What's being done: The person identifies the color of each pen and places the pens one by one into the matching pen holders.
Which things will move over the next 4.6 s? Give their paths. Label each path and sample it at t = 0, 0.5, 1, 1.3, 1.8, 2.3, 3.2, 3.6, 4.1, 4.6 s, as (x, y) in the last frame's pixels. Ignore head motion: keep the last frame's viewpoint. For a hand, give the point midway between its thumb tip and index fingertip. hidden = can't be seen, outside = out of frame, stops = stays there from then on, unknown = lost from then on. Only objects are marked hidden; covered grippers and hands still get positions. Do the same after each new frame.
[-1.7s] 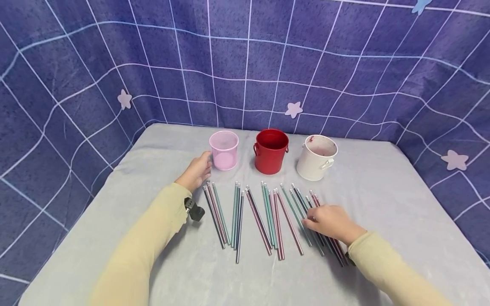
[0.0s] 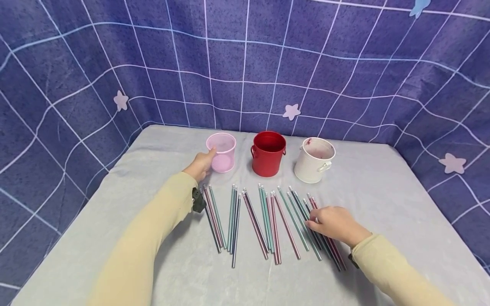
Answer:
red striped pencil: (329, 234) (329, 234) (329, 234) (329, 234) (329, 234) (329, 234) (327, 229) (324, 223) (328, 214) (332, 185)
right hand: (306, 224) (311, 220) (319, 219) (318, 221) (318, 223) (318, 223) (314, 221) (312, 214) (316, 206) (322, 180)

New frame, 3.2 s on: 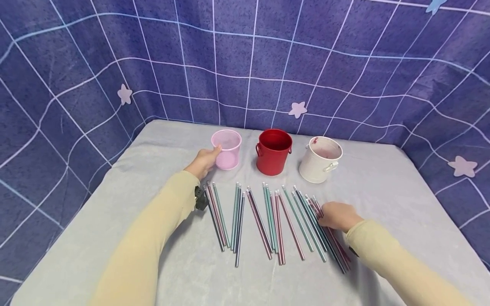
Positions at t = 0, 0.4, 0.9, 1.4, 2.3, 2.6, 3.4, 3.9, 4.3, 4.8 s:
red striped pencil: (333, 230) (331, 224) (335, 215) (341, 186) (333, 155) (342, 138) (357, 129) (357, 139) (353, 144) (348, 149)
right hand: (320, 222) (318, 215) (322, 207) (330, 181) (327, 152) (337, 136) (352, 126) (355, 136) (351, 141) (342, 148)

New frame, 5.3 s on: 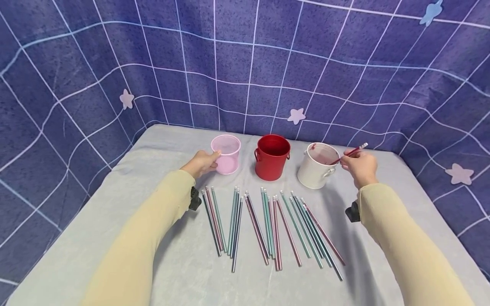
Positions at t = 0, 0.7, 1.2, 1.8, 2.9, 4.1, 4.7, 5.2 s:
red striped pencil: (324, 233) (324, 233) (324, 233) (324, 233) (325, 231) (327, 221) (329, 209) (332, 187)
right hand: (337, 156) (335, 160) (327, 194) (319, 223) (313, 224) (316, 213) (319, 203) (324, 182)

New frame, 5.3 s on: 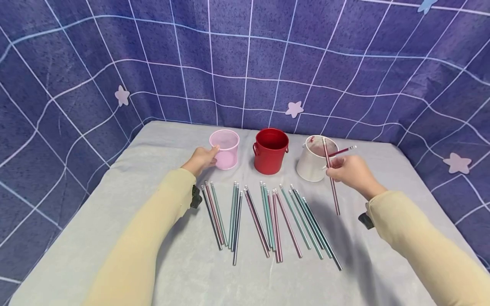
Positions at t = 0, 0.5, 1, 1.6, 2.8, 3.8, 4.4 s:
red striped pencil: (331, 175) (335, 153) (348, 129) (366, 133) (356, 147) (345, 149) (340, 151)
right hand: (323, 172) (329, 151) (343, 133) (359, 135) (352, 146) (342, 150) (336, 153)

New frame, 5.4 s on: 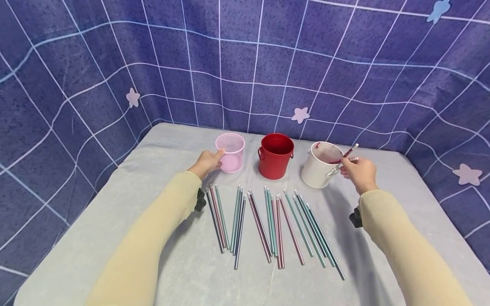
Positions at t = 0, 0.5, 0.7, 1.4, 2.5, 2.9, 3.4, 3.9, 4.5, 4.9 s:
red striped pencil: (291, 229) (291, 229) (291, 229) (291, 229) (291, 229) (291, 229) (291, 229) (291, 229) (292, 224) (295, 214)
right hand: (338, 162) (336, 170) (331, 186) (306, 232) (304, 220) (286, 222) (285, 224) (284, 224) (286, 220) (287, 211)

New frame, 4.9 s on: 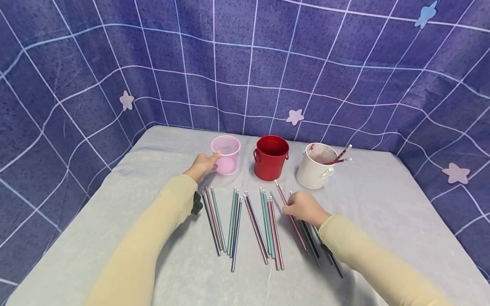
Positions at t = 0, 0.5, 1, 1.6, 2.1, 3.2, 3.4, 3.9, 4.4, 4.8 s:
red striped pencil: (291, 215) (293, 203) (299, 181) (322, 152) (351, 141) (356, 133) (355, 137) (347, 148) (343, 152) (341, 156)
right hand: (283, 212) (286, 199) (295, 175) (319, 150) (347, 142) (349, 134) (349, 139) (341, 150) (338, 153) (334, 156)

